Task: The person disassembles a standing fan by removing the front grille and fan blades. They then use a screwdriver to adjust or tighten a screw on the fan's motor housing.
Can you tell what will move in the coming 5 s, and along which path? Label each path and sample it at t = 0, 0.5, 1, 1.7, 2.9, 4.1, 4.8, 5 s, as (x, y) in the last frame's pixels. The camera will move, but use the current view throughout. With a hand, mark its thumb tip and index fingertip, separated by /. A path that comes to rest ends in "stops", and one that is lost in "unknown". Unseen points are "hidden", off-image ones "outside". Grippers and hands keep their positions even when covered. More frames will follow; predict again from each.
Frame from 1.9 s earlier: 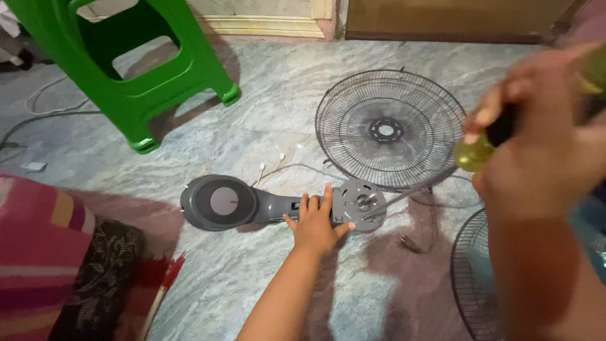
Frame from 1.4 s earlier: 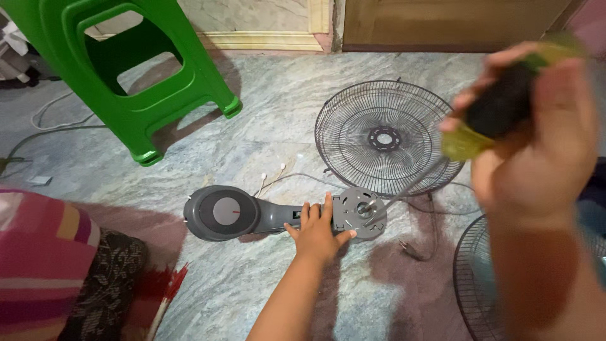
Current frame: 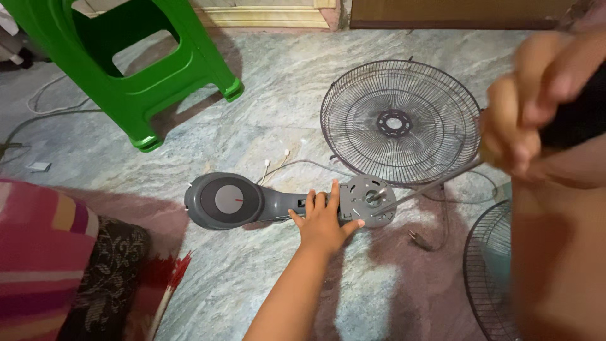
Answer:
long screwdriver with yellow and black handle: (549, 128) (505, 125) (600, 129) (515, 119) (522, 112) (521, 111) (511, 122) (514, 112)
right hand: (592, 98)/(567, 74) (594, 89)/(558, 74) outside/(578, 81) outside/(572, 60) (605, 82)/(531, 33) (604, 75)/(557, 10) (599, 108)/(550, 69) outside/(528, 61)

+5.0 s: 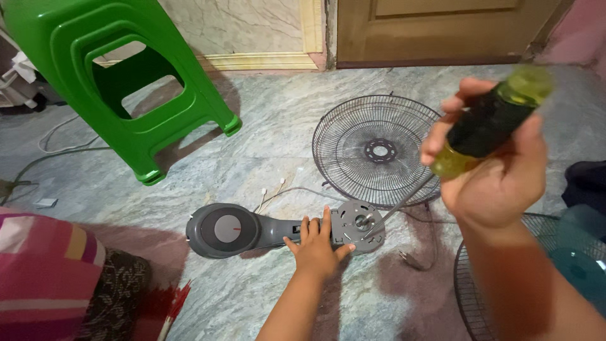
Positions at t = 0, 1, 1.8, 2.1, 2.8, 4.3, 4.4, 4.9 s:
long screwdriver with yellow and black handle: (464, 147) (490, 141) (501, 145) (501, 147) (497, 147) (521, 160) (524, 160) (531, 161)
left hand: (355, 250)/(325, 208) (357, 249)/(325, 208) (356, 243)/(352, 233) (356, 244)/(354, 237) stops
right hand: (535, 125)/(472, 107) (537, 130)/(507, 108) (560, 137)/(521, 109) (559, 138)/(517, 112) (556, 138)/(508, 117) outside/(526, 148) outside/(530, 151) outside/(527, 157)

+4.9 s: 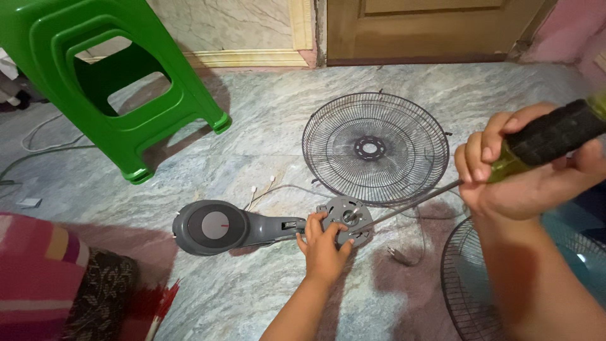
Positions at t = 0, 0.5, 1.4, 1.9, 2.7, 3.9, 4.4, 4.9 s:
long screwdriver with yellow and black handle: (511, 154) (497, 139) (510, 152) (515, 152) (470, 153) (393, 174) (471, 152) (537, 167)
left hand: (352, 245)/(345, 232) (352, 245)/(346, 233) (352, 243)/(347, 233) (349, 235)/(344, 232) (330, 248)/(328, 243) (314, 307)/(316, 305) (337, 269)/(334, 260) (360, 245)/(324, 199)
right hand: (605, 151)/(507, 150) (591, 146)/(502, 138) (596, 141)/(517, 139) (603, 142)/(523, 139) (527, 128)/(471, 143) (410, 142)/(392, 163) (497, 114)/(466, 134) (576, 144)/(540, 150)

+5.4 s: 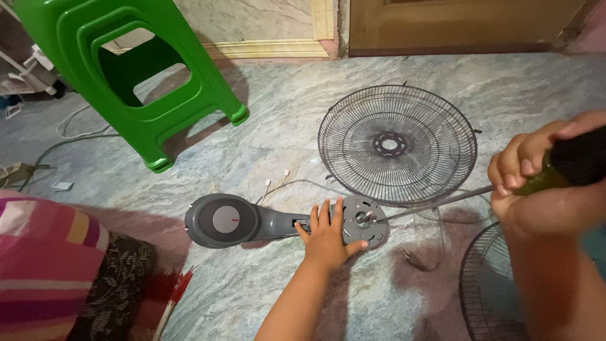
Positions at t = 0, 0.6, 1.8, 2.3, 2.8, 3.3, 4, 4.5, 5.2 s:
long screwdriver with yellow and black handle: (549, 173) (547, 174) (530, 174) (531, 174) (534, 175) (515, 165) (541, 183) (490, 161) (491, 158)
right hand: outside/(549, 163) outside/(546, 164) (600, 183)/(529, 161) (596, 177)/(523, 176) (598, 177)/(525, 181) (562, 148)/(529, 127) (526, 221)/(528, 186) (493, 202)/(481, 152) (449, 172)/(449, 141)

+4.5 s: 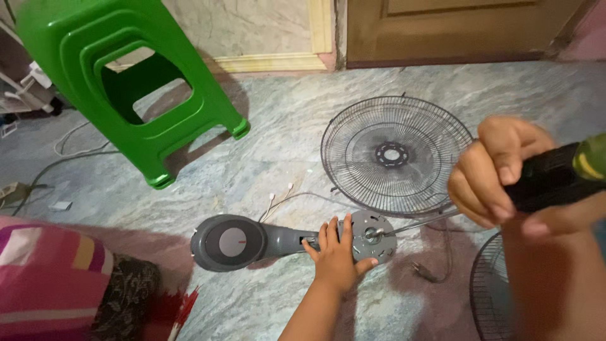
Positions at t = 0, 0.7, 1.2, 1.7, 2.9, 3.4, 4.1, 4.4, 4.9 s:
long screwdriver with yellow and black handle: (526, 187) (523, 181) (518, 174) (493, 182) (521, 160) (521, 143) (502, 141) (506, 182) (498, 164)
right hand: (530, 228)/(516, 177) (479, 195)/(477, 163) (531, 233)/(503, 185) (488, 218)/(476, 177) (498, 180)/(504, 144) (493, 134)/(506, 126) (481, 150)/(508, 106) (487, 187)/(501, 157) (569, 140)/(492, 120)

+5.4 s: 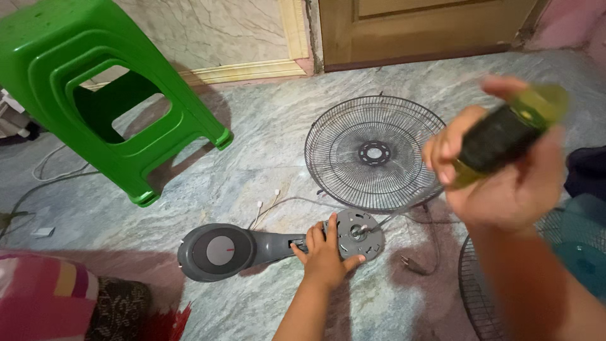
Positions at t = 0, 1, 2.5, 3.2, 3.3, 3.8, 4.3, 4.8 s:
long screwdriver with yellow and black handle: (476, 156) (465, 141) (465, 155) (478, 148) (472, 141) (469, 141) (472, 150) (477, 139)
right hand: (547, 139)/(483, 106) (539, 116)/(462, 103) (493, 146)/(504, 96) (461, 136)/(505, 117) (466, 133)/(494, 107) (466, 136)/(492, 104) (546, 142)/(481, 123) (500, 133)/(497, 110)

